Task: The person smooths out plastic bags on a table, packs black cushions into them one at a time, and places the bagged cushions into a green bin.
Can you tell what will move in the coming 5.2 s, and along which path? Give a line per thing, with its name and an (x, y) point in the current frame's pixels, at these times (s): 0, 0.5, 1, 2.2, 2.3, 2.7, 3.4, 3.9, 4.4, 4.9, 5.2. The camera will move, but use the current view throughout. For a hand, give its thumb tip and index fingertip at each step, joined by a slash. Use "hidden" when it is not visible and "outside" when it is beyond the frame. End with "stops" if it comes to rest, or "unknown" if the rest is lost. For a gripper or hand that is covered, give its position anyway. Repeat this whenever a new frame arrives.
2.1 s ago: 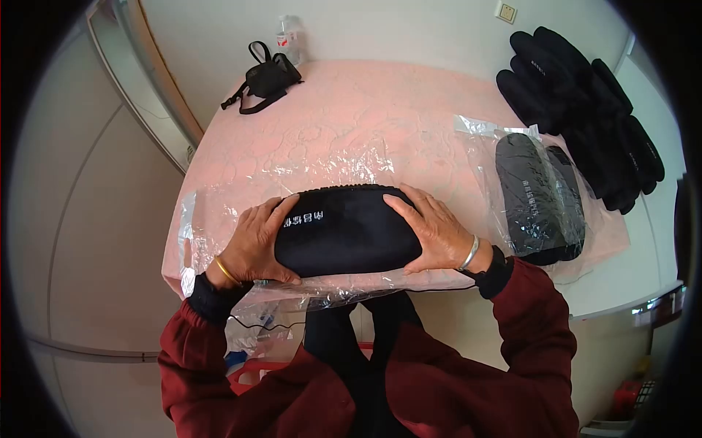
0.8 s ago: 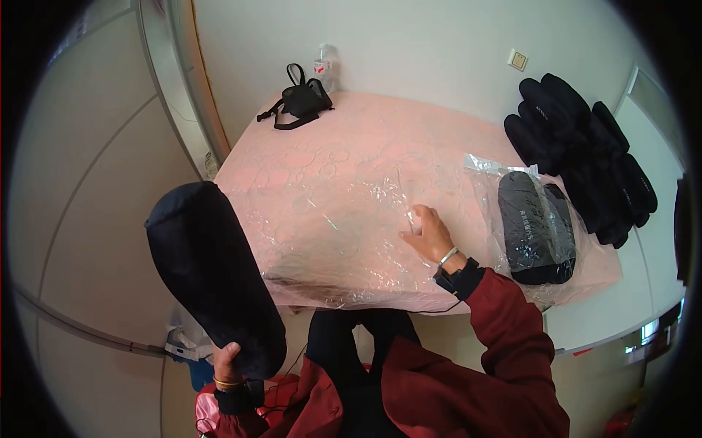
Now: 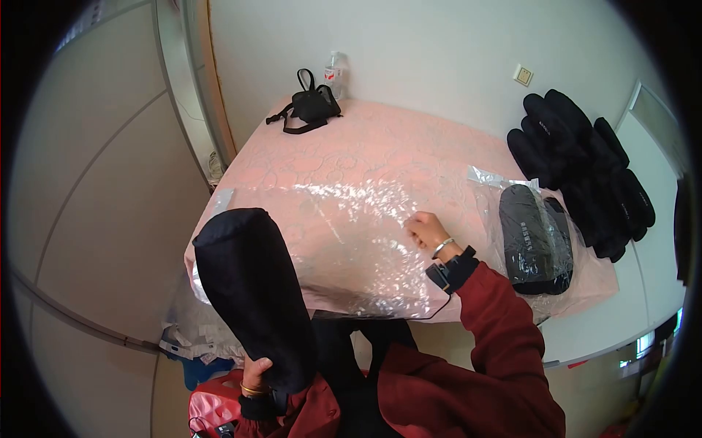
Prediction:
black cushion with white lettering: (256, 296) (261, 289) (248, 296) (235, 356) (288, 342) (367, 334) (334, 334) (350, 306) (351, 301) (363, 267) (361, 243)
clear plastic bag with white handle strip: (324, 246) (375, 241) (358, 259) (337, 238) (335, 232) (329, 255) (394, 235) (422, 201) (426, 223) (382, 252) (380, 242)
left hand: (267, 361)/(266, 330) (269, 356)/(275, 329) (261, 366)/(264, 338) (280, 372)/(285, 346) (296, 382)/(293, 345) (309, 397)/(316, 349) (299, 380)/(299, 343) (307, 343)/(312, 314) (313, 343)/(306, 305) (337, 303)/(321, 268) (333, 269)/(323, 242)
right hand: (403, 225)/(404, 225) (472, 257)/(462, 253) (411, 320)/(413, 316) (394, 286)/(394, 282) (386, 290)/(387, 287) (386, 255)/(388, 249) (388, 258)/(391, 255) (381, 275)/(387, 274) (398, 262)/(395, 254) (371, 321)/(368, 319) (392, 313)/(401, 287)

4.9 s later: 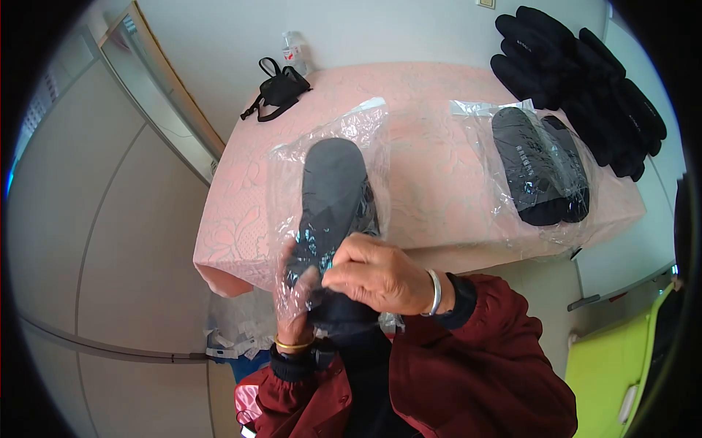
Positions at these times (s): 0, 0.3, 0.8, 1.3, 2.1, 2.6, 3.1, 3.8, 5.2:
black cushion with white lettering: (336, 228) (333, 206) (348, 199) (355, 207) (375, 204) (552, 97) (558, 144) (557, 134) hidden
clear plastic bag with white handle strip: (332, 208) (338, 200) (358, 198) (366, 213) (377, 197) (543, 85) (555, 142) (551, 130) hidden
left hand: (314, 269)/(296, 238) (309, 237)/(297, 214) (349, 280)/(337, 241) (352, 284)/(346, 252) (395, 292)/(356, 237) (420, 294)/(422, 262) (373, 325)/(372, 312) (372, 316)/(367, 307) (296, 335)/(294, 339)
right hand: (337, 282)/(329, 280) (369, 270)/(364, 240) (411, 279)/(412, 249) (448, 291)/(435, 275) (406, 286)/(426, 222) (605, 176)/(623, 132) (586, 165)/(584, 158) (574, 173)/(584, 152) (327, 257)/(307, 226)

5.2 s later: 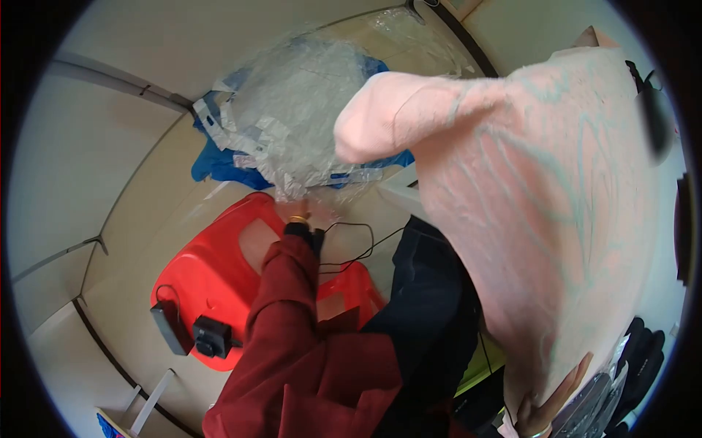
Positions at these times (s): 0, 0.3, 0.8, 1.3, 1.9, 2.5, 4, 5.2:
clear plastic bag with white handle strip: hidden hidden hidden (586, 434) (586, 434) (586, 434) (586, 434) (603, 419)
clear plastic bag with white handle strip: hidden (303, 167) (309, 161) (302, 166) outside (591, 379) (592, 364) (580, 353)
left hand: (310, 198)/(300, 191) (273, 179)/(286, 181) (320, 204)/(318, 209) (251, 163)/(252, 148) outside (509, 424)/(543, 425) (522, 370)/(610, 319) (499, 368)/(584, 359)
right hand: (534, 391)/(577, 364) (531, 392)/(577, 367) (537, 388)/(574, 365) (521, 392)/(570, 372) outside (581, 404)/(584, 390) (517, 416)/(567, 403) outside/(571, 437)

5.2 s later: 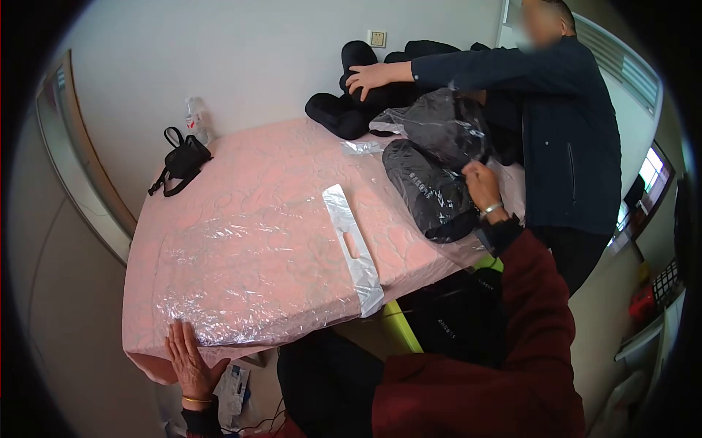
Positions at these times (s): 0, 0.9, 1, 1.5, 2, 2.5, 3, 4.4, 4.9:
clear plastic bag with white handle strip: (441, 126) (464, 144) stops
clear plastic bag with white handle strip: (263, 274) (265, 275) (264, 271) (267, 267) (253, 265) (255, 259) (269, 279) (260, 267) (280, 286)
left hand: (225, 360)/(184, 323) (224, 359)/(185, 325) (225, 359)/(185, 325) (209, 351)/(179, 322) (203, 325)/(180, 303) (202, 323)/(182, 299) (217, 328)/(192, 301) (205, 367)/(188, 343) (269, 356)/(266, 336)
right hand: (469, 170)/(464, 171) (334, 315)/(324, 277) (332, 313)/(321, 274) (336, 290)/(329, 255) (331, 295)/(328, 259) (329, 290)/(330, 259) (348, 299)/(333, 271) (343, 300)/(330, 265) (334, 318)/(325, 286)

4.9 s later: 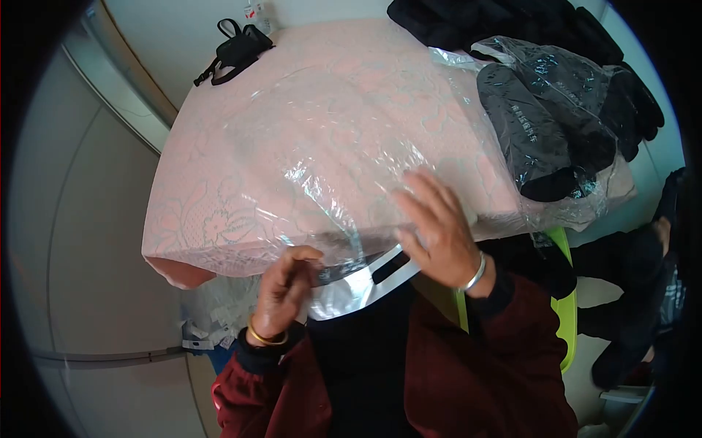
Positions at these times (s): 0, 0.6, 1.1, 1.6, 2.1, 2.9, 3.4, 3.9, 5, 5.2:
clear plastic bag with white handle strip: (340, 186) (326, 175) (328, 156) (330, 154) (331, 183) (327, 161) (327, 182) (316, 166) (326, 191) (324, 183)
left hand: (307, 273)/(309, 247) (241, 241)/(234, 222) (309, 228)/(310, 182) (278, 237)/(253, 184) (300, 294)/(264, 229) (283, 237)/(244, 188) unknown
right hand: (399, 239)/(398, 196) (408, 234)/(406, 179) (395, 229)/(388, 168) (404, 229)/(404, 163) (413, 265)/(425, 187) (409, 236)/(413, 162) (422, 269)/(435, 195) (379, 241)/(380, 169) (390, 255)/(396, 186) (369, 241)/(375, 174)

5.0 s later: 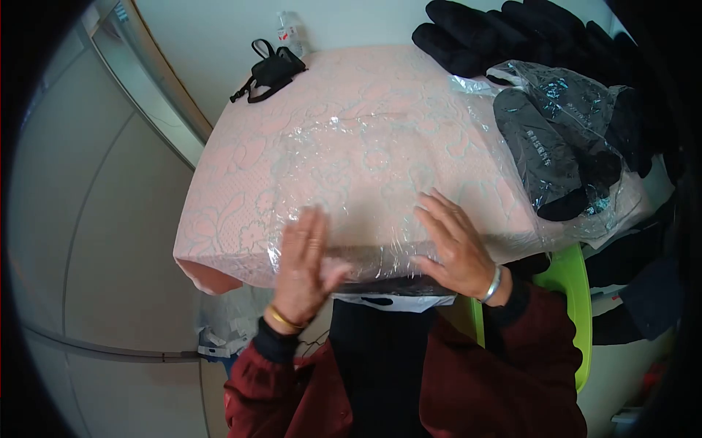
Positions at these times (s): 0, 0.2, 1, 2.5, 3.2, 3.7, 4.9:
clear plastic bag with white handle strip: (360, 208) (357, 202) (360, 197) (356, 223) (350, 214) (354, 218) (355, 218)
left hand: (356, 268)/(323, 215) (407, 257)/(383, 203) (313, 259)/(282, 216) (310, 272)/(283, 229) (334, 257)/(303, 202) (313, 248)/(278, 201) (306, 291)/(281, 270)
right hand: (415, 269)/(422, 206) (396, 256)/(403, 195) (431, 273)/(446, 207) (443, 287)/(452, 223) (416, 259)/(412, 196) (423, 228)/(427, 174) (427, 201)/(433, 165)

